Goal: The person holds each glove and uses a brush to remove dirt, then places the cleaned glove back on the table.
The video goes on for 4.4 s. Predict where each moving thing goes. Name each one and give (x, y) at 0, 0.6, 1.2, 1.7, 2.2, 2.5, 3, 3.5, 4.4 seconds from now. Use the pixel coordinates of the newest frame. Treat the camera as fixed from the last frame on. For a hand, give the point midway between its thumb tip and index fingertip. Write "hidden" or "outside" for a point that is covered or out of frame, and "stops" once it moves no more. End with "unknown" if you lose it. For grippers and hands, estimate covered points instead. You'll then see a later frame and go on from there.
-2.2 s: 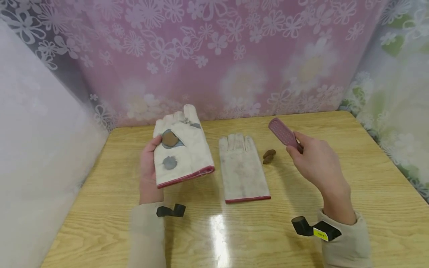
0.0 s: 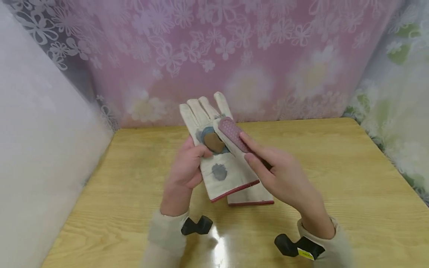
stained white work glove with red cuff trim: (219, 150) (227, 148) (224, 151) (226, 153) (222, 151) (224, 151) (225, 151) (225, 151) (227, 154)
pink scrubbing brush: (239, 140) (245, 131) (235, 145) (242, 140) (239, 144) (237, 144) (239, 145) (241, 143) (244, 144)
left hand: (215, 135) (224, 134) (222, 136) (224, 138) (219, 134) (221, 134) (223, 136) stops

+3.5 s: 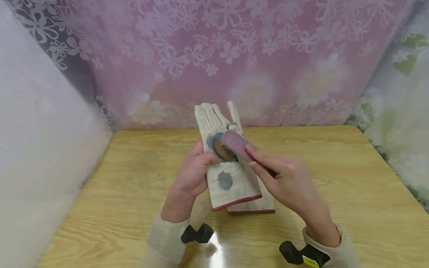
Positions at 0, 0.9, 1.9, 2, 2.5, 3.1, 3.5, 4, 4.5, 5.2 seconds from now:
left hand: (225, 141) (226, 143) (228, 145) (228, 145) (225, 143) (225, 144) (225, 144) (232, 147) (233, 144) (232, 141)

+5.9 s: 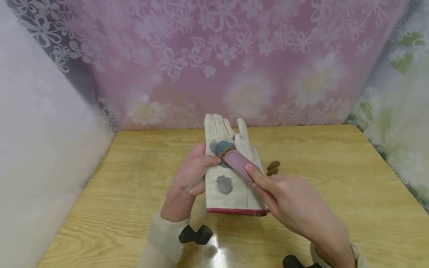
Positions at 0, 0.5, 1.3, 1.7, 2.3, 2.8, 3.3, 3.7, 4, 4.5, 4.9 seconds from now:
stained white work glove with red cuff trim: (232, 165) (230, 161) (231, 159) (225, 154) (237, 163) (237, 159) (235, 156) (239, 156) (245, 160) (231, 154) (225, 149)
pink scrubbing brush: (245, 169) (255, 156) (241, 153) (240, 156) (239, 157) (250, 164) (242, 157) (251, 160) (242, 147) (245, 165) (253, 154)
left hand: (227, 146) (223, 141) (233, 143) (224, 140) (236, 147) (232, 144) (228, 143) (232, 144) (240, 147) (224, 140) (220, 139)
right hand: (252, 180) (260, 167) (247, 160) (245, 164) (246, 164) (256, 172) (247, 165) (254, 167) (247, 155) (250, 173) (258, 162)

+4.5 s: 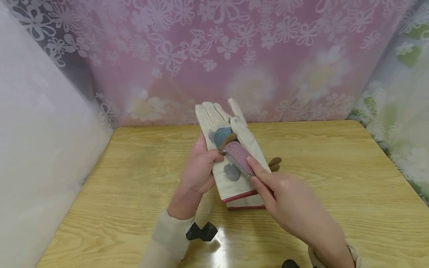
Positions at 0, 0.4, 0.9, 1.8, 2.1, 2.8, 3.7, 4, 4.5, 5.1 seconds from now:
stained white work glove with red cuff trim: (231, 151) (225, 146) (233, 150) (228, 148) (241, 156) (245, 164) (253, 167) (256, 169) (252, 165) (242, 171)
pink scrubbing brush: (245, 162) (253, 151) (236, 155) (244, 158) (246, 149) (245, 142) (243, 156) (253, 142) (250, 142) (249, 160)
left hand: (224, 137) (220, 135) (228, 137) (225, 137) (240, 144) (240, 148) unknown
right hand: (251, 171) (258, 159) (242, 160) (249, 168) (248, 160) (251, 147) (249, 164) (258, 146) (256, 147) (255, 167)

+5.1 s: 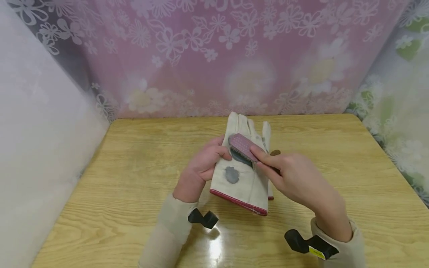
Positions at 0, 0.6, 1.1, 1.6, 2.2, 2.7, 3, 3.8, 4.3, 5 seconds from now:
stained white work glove with red cuff trim: (243, 163) (247, 155) (248, 156) (247, 155) (232, 143) (245, 150) (224, 138) (238, 147) (244, 151) (254, 157)
pink scrubbing brush: (251, 152) (250, 138) (253, 130) (251, 145) (242, 150) (250, 134) (241, 151) (253, 144) (243, 148) (256, 132)
left hand: (241, 145) (246, 145) (247, 142) (245, 143) (232, 133) (245, 138) (227, 128) (238, 138) unknown
right hand: (257, 158) (256, 146) (261, 134) (259, 151) (249, 157) (256, 140) (248, 155) (259, 147) (249, 152) (259, 137)

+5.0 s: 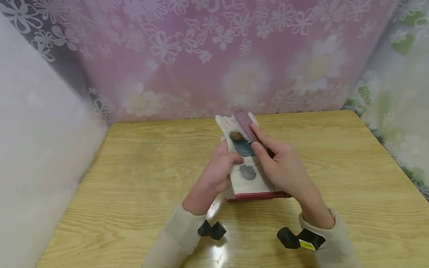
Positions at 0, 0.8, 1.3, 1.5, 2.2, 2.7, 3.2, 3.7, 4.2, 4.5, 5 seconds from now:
stained white work glove with red cuff trim: (249, 156) (241, 149) (245, 146) (235, 139) (238, 145) (241, 147) (229, 145) (251, 158) (218, 134) (242, 145) (233, 143)
pink scrubbing brush: (251, 131) (256, 145) (252, 131) (239, 145) (246, 151) (263, 138) (236, 146) (253, 128) (228, 146) (246, 131) (252, 150)
left hand: (248, 146) (240, 139) (246, 139) (234, 130) (234, 133) (237, 137) (228, 133) (250, 142) (219, 125) (244, 135) (230, 132)
right hand: (253, 136) (261, 152) (256, 139) (246, 152) (254, 156) (269, 142) (246, 153) (257, 137) (238, 153) (252, 140) (260, 156)

